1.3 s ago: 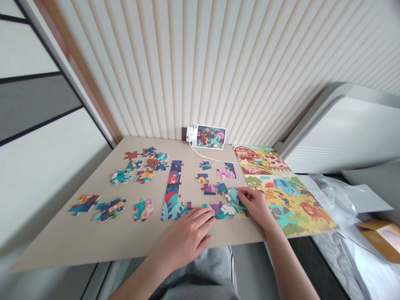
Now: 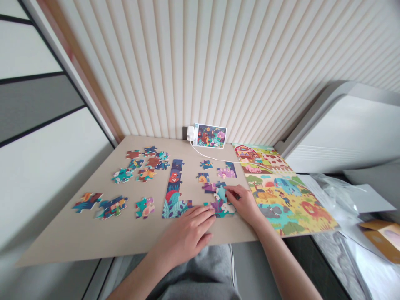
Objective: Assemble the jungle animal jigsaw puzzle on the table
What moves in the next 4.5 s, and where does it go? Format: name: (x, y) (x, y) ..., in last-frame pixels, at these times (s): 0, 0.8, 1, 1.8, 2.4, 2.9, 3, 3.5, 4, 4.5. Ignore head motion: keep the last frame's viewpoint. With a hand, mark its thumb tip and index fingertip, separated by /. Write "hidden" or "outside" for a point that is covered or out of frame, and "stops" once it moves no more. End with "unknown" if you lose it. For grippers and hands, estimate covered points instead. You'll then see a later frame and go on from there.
light blue puzzle piece: (221, 193) (220, 193) (220, 194) (221, 197) (222, 197) (224, 198) (228, 190) (208, 184) (207, 183) (203, 185)
purple edge puzzle piece: (209, 188) (209, 188) (209, 188) (209, 188) (209, 188) (209, 188) (209, 188) (214, 187) (218, 185) (220, 178)
left hand: (211, 235)/(219, 219) (213, 234)/(219, 220) (218, 227)/(223, 211) (219, 228)/(225, 213) (220, 229)/(225, 214) (220, 228)/(225, 214) (220, 228)/(225, 214) (220, 230)/(225, 214) (210, 221)/(216, 211) (182, 215)/(186, 201)
right hand: (228, 192)/(224, 189) (227, 192)/(221, 189) (227, 193)/(221, 189) (227, 199)/(223, 199) (226, 200)/(222, 190) (228, 195)/(226, 191) (229, 189)/(229, 184) (210, 183)/(208, 176) (212, 189)/(208, 175) (221, 176)/(219, 172)

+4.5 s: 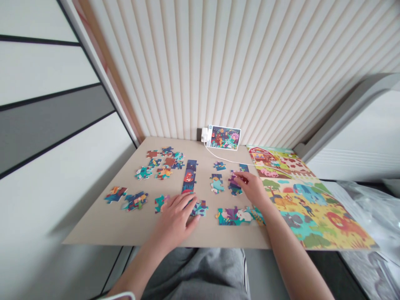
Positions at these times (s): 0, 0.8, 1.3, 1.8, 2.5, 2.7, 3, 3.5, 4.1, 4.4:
purple edge puzzle piece: (234, 181) (234, 179) (236, 178) (228, 187) (228, 188) (237, 178) (260, 172) (260, 177) (234, 190) (234, 191)
left hand: (196, 215)/(200, 201) (190, 224)/(195, 208) unknown
right hand: (235, 179)/(233, 175) (237, 178)/(234, 173) (241, 176)/(242, 167) (232, 183)/(229, 178) (231, 183)/(228, 181) (243, 175)/(240, 172) (267, 170)/(264, 165) (266, 173)/(261, 168) (237, 185)/(232, 182) (236, 184)/(232, 180)

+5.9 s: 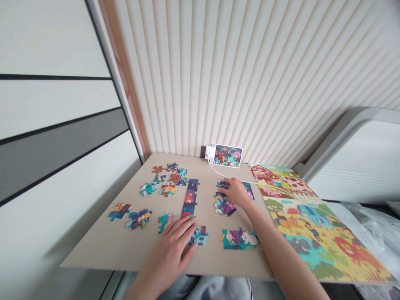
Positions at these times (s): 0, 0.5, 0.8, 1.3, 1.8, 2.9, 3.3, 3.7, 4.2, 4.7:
left hand: (193, 244)/(200, 225) (193, 244)/(200, 225) (194, 244)/(200, 225) (193, 244)/(200, 224) (193, 244)/(199, 225) (194, 244)/(201, 224) (194, 244)/(201, 224) (193, 244)/(201, 224) (173, 241)/(180, 228) (145, 228)/(145, 214)
right hand: (219, 189)/(223, 182) (216, 187)/(219, 183) (233, 179)/(232, 176) (252, 177)/(251, 177) (252, 178)/(249, 178) (237, 186)/(231, 183) (228, 193)/(218, 188) stops

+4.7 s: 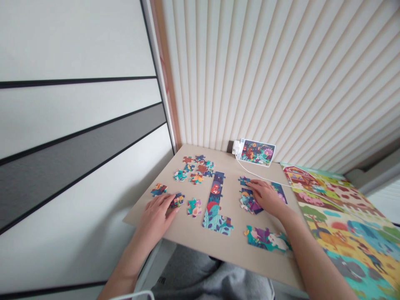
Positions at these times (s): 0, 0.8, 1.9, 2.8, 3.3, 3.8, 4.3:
multicolored puzzle piece with orange spots: (177, 200) (180, 215) stops
left hand: (177, 208)/(177, 196) (168, 210)/(167, 201) (200, 174)/(200, 169) (203, 174)/(200, 169) (198, 171)/(200, 166) (195, 172)/(199, 166) (210, 173)/(214, 174)

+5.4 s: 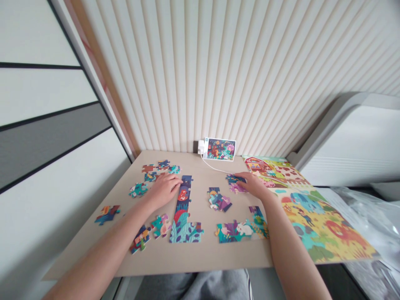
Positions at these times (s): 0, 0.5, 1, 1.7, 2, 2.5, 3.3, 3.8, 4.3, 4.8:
left hand: (179, 184)/(183, 184) (185, 184)/(189, 183) (233, 188)/(239, 181) (228, 185)/(234, 180) (222, 181)/(232, 179) (229, 187)/(231, 180) (227, 185)/(227, 179) (230, 184)/(231, 179) (231, 187)/(232, 189) (223, 202)/(226, 194)
right hand: (238, 182)/(234, 175) (238, 181)/(236, 180) (243, 183)/(238, 178) (244, 187)/(238, 181) (244, 187)/(238, 181) (244, 187)/(238, 181) (244, 187)/(238, 180) (244, 187)/(239, 181) (245, 186)/(238, 180) (248, 184)/(240, 180)

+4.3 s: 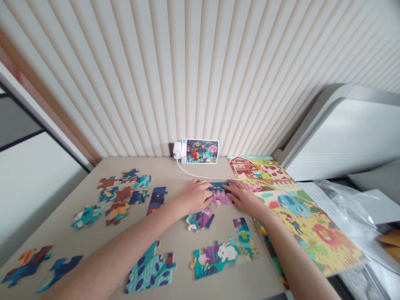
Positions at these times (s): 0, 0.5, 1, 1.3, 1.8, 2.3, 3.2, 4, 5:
left hand: (213, 198)/(215, 198) (202, 220)/(206, 208) (194, 234)/(201, 227) (193, 225)/(200, 216) (145, 278)/(160, 256) (135, 291)/(148, 268) outside/(68, 289) outside/(72, 291) (150, 194)/(152, 188)
right hand: (229, 194)/(222, 187) (233, 191)/(223, 186) (234, 190)/(227, 188) (235, 189)/(229, 187) (244, 252)/(235, 233) (242, 257)/(233, 238) (244, 256)/(236, 236) (244, 257)/(237, 236) unknown

